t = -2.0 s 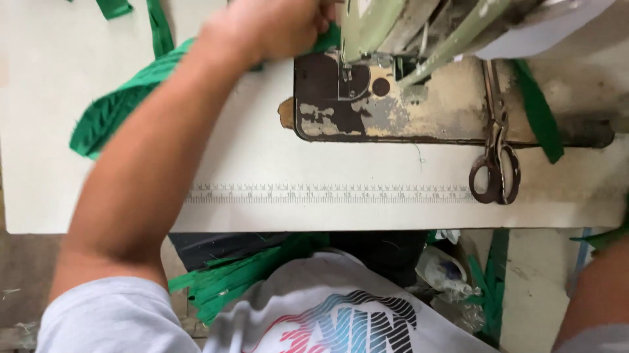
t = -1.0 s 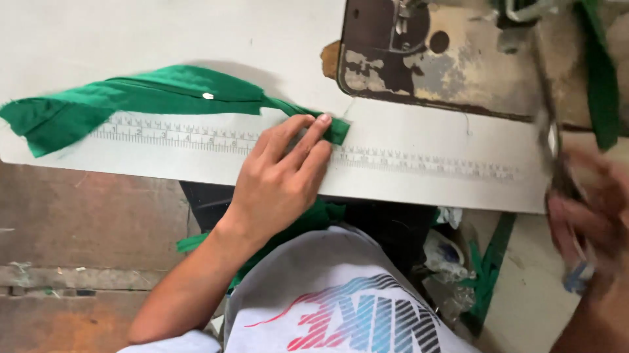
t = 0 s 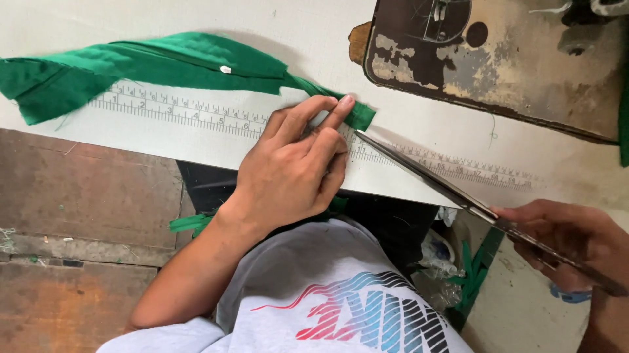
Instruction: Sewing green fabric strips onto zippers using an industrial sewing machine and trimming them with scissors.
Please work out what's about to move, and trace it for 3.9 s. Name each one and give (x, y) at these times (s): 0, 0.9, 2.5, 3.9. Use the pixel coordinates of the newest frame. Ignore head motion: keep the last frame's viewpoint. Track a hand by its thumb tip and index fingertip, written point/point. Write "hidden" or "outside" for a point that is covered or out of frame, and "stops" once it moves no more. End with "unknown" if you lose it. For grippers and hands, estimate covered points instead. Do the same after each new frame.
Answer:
large metal scissors: (480, 210) (607, 104) (622, 126) (622, 126)
green zipper with fabric strips: (187, 61) (146, 58) hidden hidden
short green fabric strip: hidden hidden (379, 23) (483, 114)
left hand: (344, 148)/(335, 147) (269, 77)/(263, 54) (321, 38)/(336, 38) (131, 179)/outside
right hand: (522, 255)/(498, 219) (569, 171)/(593, 145) unknown

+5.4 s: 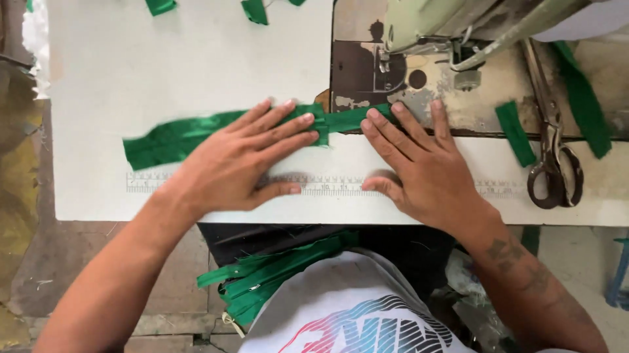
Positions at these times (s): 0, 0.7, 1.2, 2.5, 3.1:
green zipper with fabric strips: (236, 126) (282, 110) (256, 108) (260, 84) (261, 83)
short green fabric strip: (515, 133) (514, 137) (379, 129) (396, 106) (393, 99)
left hand: (306, 190)/(320, 132) (395, 195)/(410, 147) (365, 138)/(376, 129) (370, 118)/(379, 113) (368, 122)/(380, 113)
right hand: (361, 184)/(363, 123) (513, 114)/(508, 106) (389, 144)/(404, 112) (402, 132)/(400, 109) (386, 144)/(389, 115)

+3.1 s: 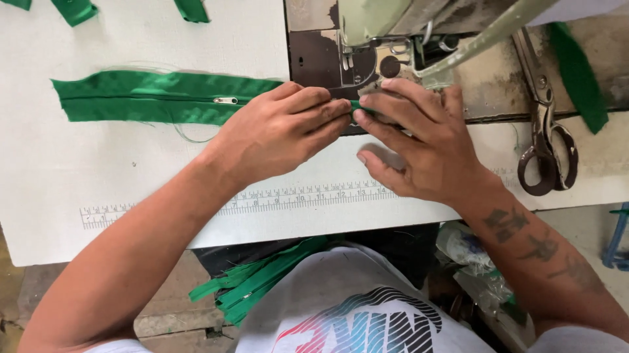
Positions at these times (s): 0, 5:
green zipper with fabric strips: (204, 99) (87, 53)
left hand: (335, 127)/(347, 116) outside

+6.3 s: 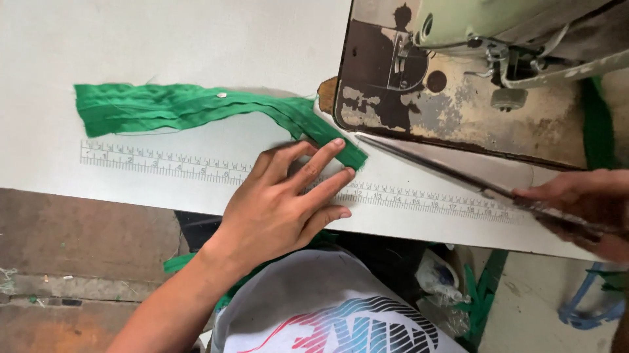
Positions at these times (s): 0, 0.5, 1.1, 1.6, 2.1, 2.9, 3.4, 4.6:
large metal scissors: (501, 193) (474, 257) (497, 237) (480, 225) (516, 222) (579, 150) stops
green zipper with fabric strips: (224, 103) (219, 108) (219, 112) (227, 109) (223, 113) (235, 178) (272, 174) (271, 158)
left hand: (351, 211)/(348, 174) (348, 224)/(337, 188) (343, 213)/(341, 162) (354, 211)/(359, 172) (302, 183)/(324, 181) (308, 194)/(295, 180) (327, 202)/(326, 197) (376, 218)/(397, 170)
right hand: (543, 209)/(522, 198) (533, 279)/(489, 260) (586, 247)/(516, 239) (553, 281)/(500, 228) (583, 286)/(577, 249) (384, 126)/(396, 86) (369, 227)/(360, 163) (429, 167)/(464, 143)

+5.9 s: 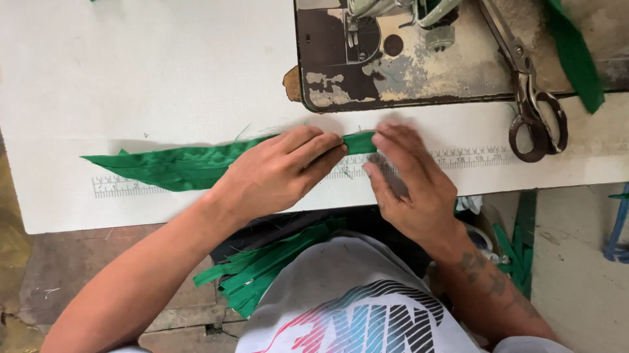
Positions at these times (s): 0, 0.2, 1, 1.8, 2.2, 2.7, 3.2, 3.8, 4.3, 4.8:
large metal scissors: (523, 76) (523, 76) (521, 123) (410, 218) (406, 211) (532, 66) (528, 62) stops
green zipper with fabric strips: (221, 162) (218, 163) (229, 160) (235, 166) (235, 164) (355, 141) (354, 159) (366, 184) (367, 184) (359, 180)
left hand: (332, 159)/(341, 146) (331, 156)/(340, 144) (353, 131)/(352, 121) (357, 134)/(357, 122) (356, 130)/(356, 119) (371, 180)/(354, 159) (369, 181)/(352, 163) (370, 158)/(361, 119) (366, 153)/(358, 121) (339, 121)/(351, 107)
right hand: (364, 166)/(378, 139) (355, 171)/(363, 144) (514, 188)/(532, 134) (437, 310)/(423, 235) (410, 286)/(420, 221) (517, 125)/(524, 80) (363, 173)/(355, 122) (368, 75)/(371, 50) (367, 106)/(366, 97) (360, 134)/(371, 113)

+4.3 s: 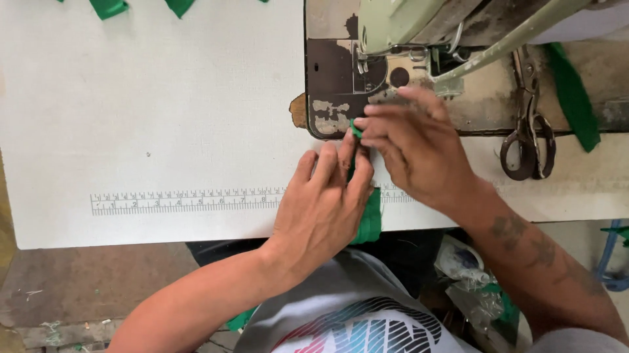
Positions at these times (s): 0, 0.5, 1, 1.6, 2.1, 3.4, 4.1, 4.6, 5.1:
green zipper with fabric strips: (370, 216) (360, 210) (362, 209) (365, 209) (365, 210) (364, 211) (365, 211) (358, 201) (288, 151)
left hand: (368, 180)/(362, 149) (344, 148)/(356, 135) (350, 151)/(354, 133) (370, 159)/(367, 123) (367, 164)/(357, 132) (370, 121)/(354, 124) (360, 137)/(363, 132) (343, 128)/(368, 106) (289, 173)/(312, 153)
right hand: (372, 134)/(371, 126) (363, 161)/(375, 141) (366, 148)/(369, 131) (372, 145)/(371, 131) (374, 151)/(367, 136) (376, 130)/(380, 123) (382, 141)/(374, 131) (369, 155)/(372, 116) (355, 160)/(369, 113)

